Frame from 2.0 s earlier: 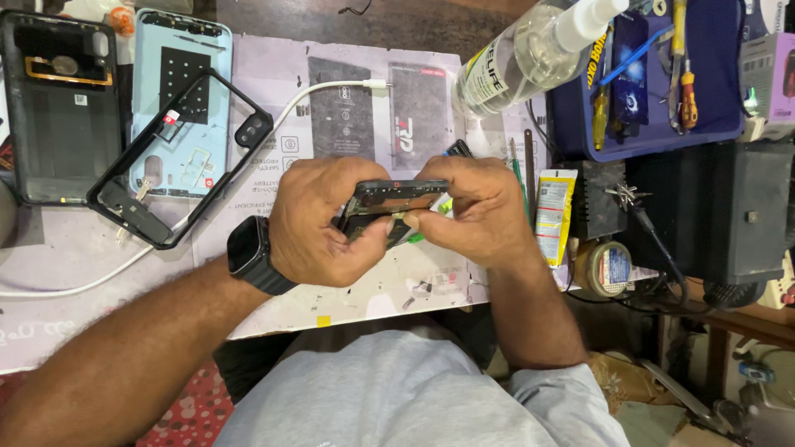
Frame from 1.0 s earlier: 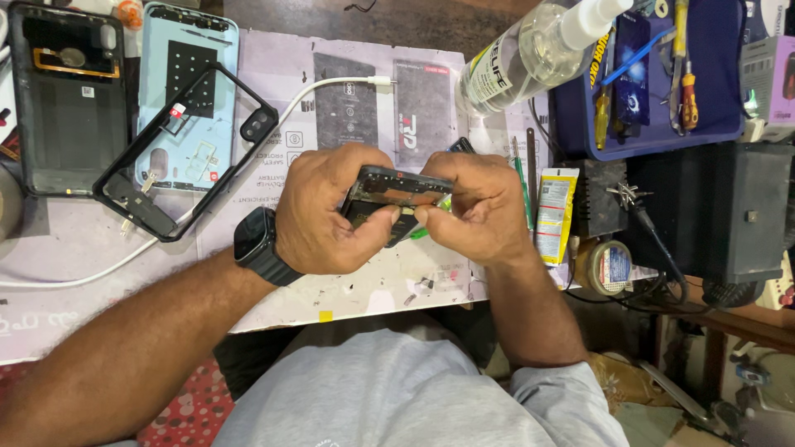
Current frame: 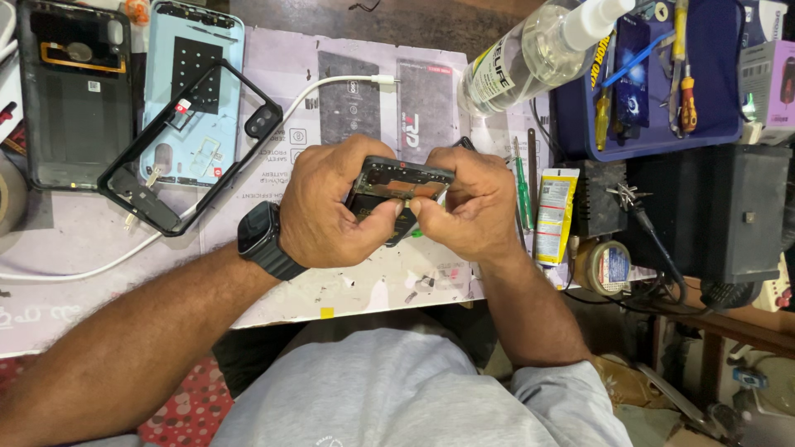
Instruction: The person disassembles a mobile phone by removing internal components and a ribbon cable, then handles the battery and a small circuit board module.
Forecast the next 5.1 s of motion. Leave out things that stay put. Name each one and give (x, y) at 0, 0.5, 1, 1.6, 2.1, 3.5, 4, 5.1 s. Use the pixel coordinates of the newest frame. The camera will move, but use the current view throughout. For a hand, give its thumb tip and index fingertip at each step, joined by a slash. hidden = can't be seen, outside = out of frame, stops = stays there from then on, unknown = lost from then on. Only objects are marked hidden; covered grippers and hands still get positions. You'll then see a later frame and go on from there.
left hand: (395, 204)/(386, 171) (393, 204)/(386, 170) (392, 200)/(382, 167) (391, 192)/(376, 163) (393, 193)/(379, 166) (387, 188)/(378, 145) (390, 189)/(377, 151) (391, 195)/(378, 157)
right hand: (417, 204)/(426, 192) (416, 201)/(422, 184) (409, 198)/(416, 188) (410, 202)/(411, 179) (408, 198)/(415, 183) (404, 192)/(406, 182) stops

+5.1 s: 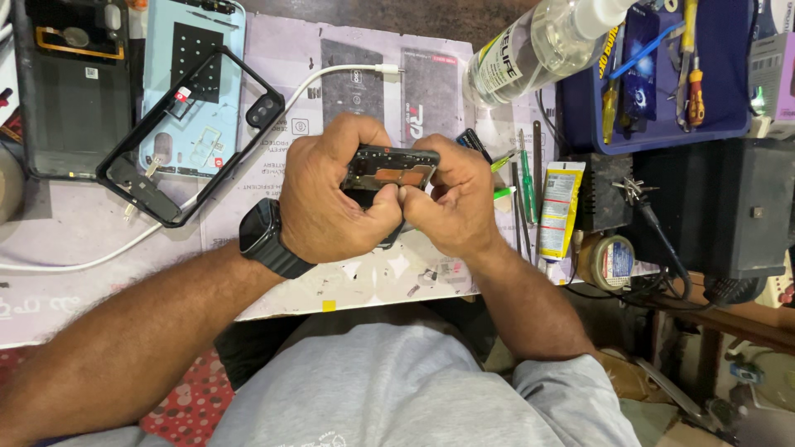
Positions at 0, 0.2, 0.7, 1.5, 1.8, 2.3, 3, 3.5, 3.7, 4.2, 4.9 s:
opened smartphone with exposed battery and circuit board: (386, 187) (383, 188) (389, 191) (389, 193) (372, 188) (357, 182) (369, 181) (373, 177) (374, 177) (371, 179) (378, 174)
left hand: (391, 187)/(378, 149) (389, 186)/(377, 150) (373, 188)/(380, 147) (375, 189)/(384, 146) (374, 174)/(372, 138) (358, 158)/(359, 103) (369, 155)/(359, 126) (378, 158)/(364, 127) (378, 160)/(363, 128) (368, 161)/(365, 111) (372, 173)/(377, 120)
right hand: (404, 190)/(408, 178) (404, 191)/(408, 178) (405, 189)/(412, 180) (406, 190)/(411, 183) (394, 183)/(398, 175) (386, 183)/(398, 155) (394, 173)/(388, 148) (392, 171)/(389, 153) (393, 173)/(388, 153) (393, 172)/(386, 145) (398, 181)/(399, 152)

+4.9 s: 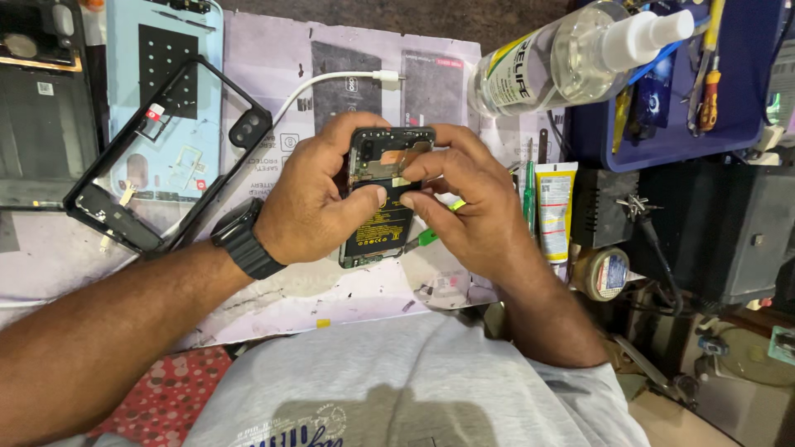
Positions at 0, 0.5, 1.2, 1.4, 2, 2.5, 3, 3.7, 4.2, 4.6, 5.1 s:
opened smartphone with exposed battery and circuit board: (384, 195) (383, 197) (380, 195) (380, 194) (393, 218) (398, 233) (397, 231) (385, 204) (384, 201) stops
left hand: (378, 192)/(384, 134) (379, 192)/(384, 135) (373, 188)/(378, 135) (372, 189)/(378, 136) (376, 228)/(392, 184) (380, 240)/(398, 206) (378, 238)/(398, 206) (392, 205)/(381, 145) (387, 203)/(397, 171) stops
right hand: (406, 201)/(408, 173) (409, 190)/(409, 174) (404, 189)/(405, 175) (407, 190)/(413, 176) (414, 226)/(414, 200) (415, 240)/(417, 219) (410, 238)/(413, 225) (415, 214)/(417, 167) (440, 203)/(455, 151) (473, 227)/(446, 210) (466, 234)/(451, 216)

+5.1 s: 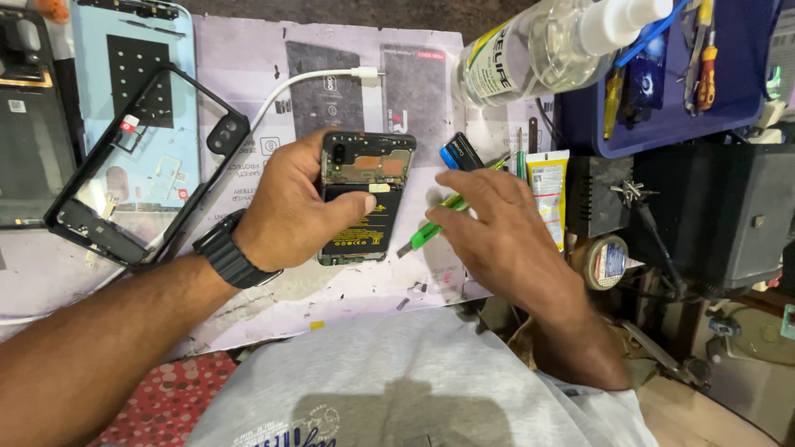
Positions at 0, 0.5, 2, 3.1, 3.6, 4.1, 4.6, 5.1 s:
opened smartphone with exposed battery and circuit board: (364, 197) (361, 200) (359, 206) (351, 178) (338, 167) (336, 166) (338, 165) (354, 179)
left hand: (368, 200)/(374, 164) (365, 201)/(369, 166) (363, 211)/(376, 162) (350, 183)/(366, 146) (349, 157)/(370, 133) (368, 168)/(376, 147) (370, 167)/(378, 144) (371, 196)/(392, 151)
right hand: (451, 230)/(434, 213) (388, 195)/(379, 171) (394, 196)/(382, 182) (368, 246)/(372, 221) (357, 228)/(357, 217) (359, 225)/(355, 212) (359, 221)/(357, 209) (410, 187)/(430, 141)

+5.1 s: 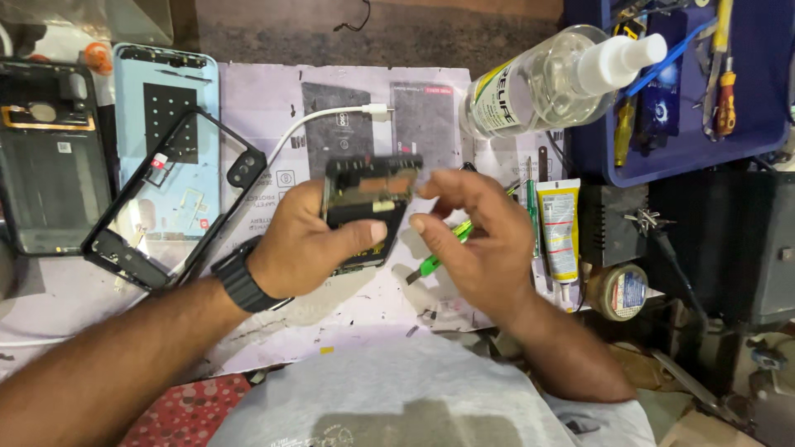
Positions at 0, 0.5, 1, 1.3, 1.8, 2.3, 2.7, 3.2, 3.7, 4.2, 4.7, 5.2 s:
opened smartphone with exposed battery and circuit board: (366, 214) (377, 221) (379, 223) (381, 222) (382, 224) (383, 224) (383, 224) (384, 225) (378, 230) (370, 235) stops
left hand: (382, 229)/(402, 187) (380, 244)/(390, 205) (378, 246)/(388, 210) (382, 248)/(386, 213) (381, 250)/(383, 218) (381, 250)/(380, 218) (381, 250)/(382, 217) (379, 252)/(383, 218) (375, 257)/(380, 220) (377, 233)/(358, 199) (378, 230)/(350, 190) (355, 235)/(358, 199)
right hand: (418, 221)/(436, 178) (402, 229)/(397, 214) (403, 228)/(400, 215) (404, 227)/(402, 214) (411, 227)/(404, 215) (406, 227)/(401, 216) (405, 228)/(399, 212) (406, 226)/(406, 209) (399, 232)/(403, 224) (389, 236)/(398, 229) (392, 236)/(390, 222) (394, 236)/(399, 233)

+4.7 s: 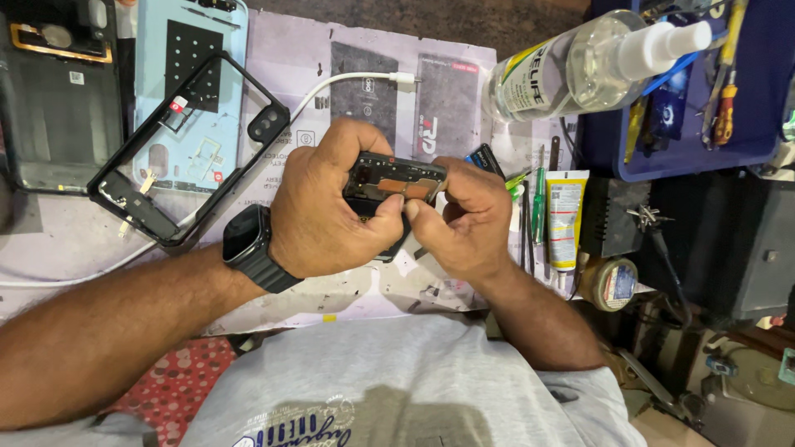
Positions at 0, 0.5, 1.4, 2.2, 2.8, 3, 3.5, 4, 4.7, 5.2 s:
opened smartphone with exposed battery and circuit board: (390, 200) (393, 205) (394, 203) (399, 203) (389, 201) (386, 201) (395, 206) (390, 204) (388, 194) (403, 187)
left hand: (400, 197)/(378, 151) (378, 199)/(387, 160) (402, 208)/(386, 165) (386, 191)/(396, 144) (395, 191)/(388, 148) (396, 196)/(385, 149) (382, 205)/(397, 144) (382, 182)/(396, 130) (398, 176)/(389, 125) (380, 168)/(397, 129)
right hand: (412, 206)/(412, 190) (413, 206)/(419, 203) (407, 208)/(416, 204) (415, 198)/(413, 189) (413, 209)/(397, 177) (408, 216)/(396, 179) (413, 199)/(411, 193) (422, 199)/(406, 169) (418, 187)/(400, 162) (421, 174)/(416, 155)

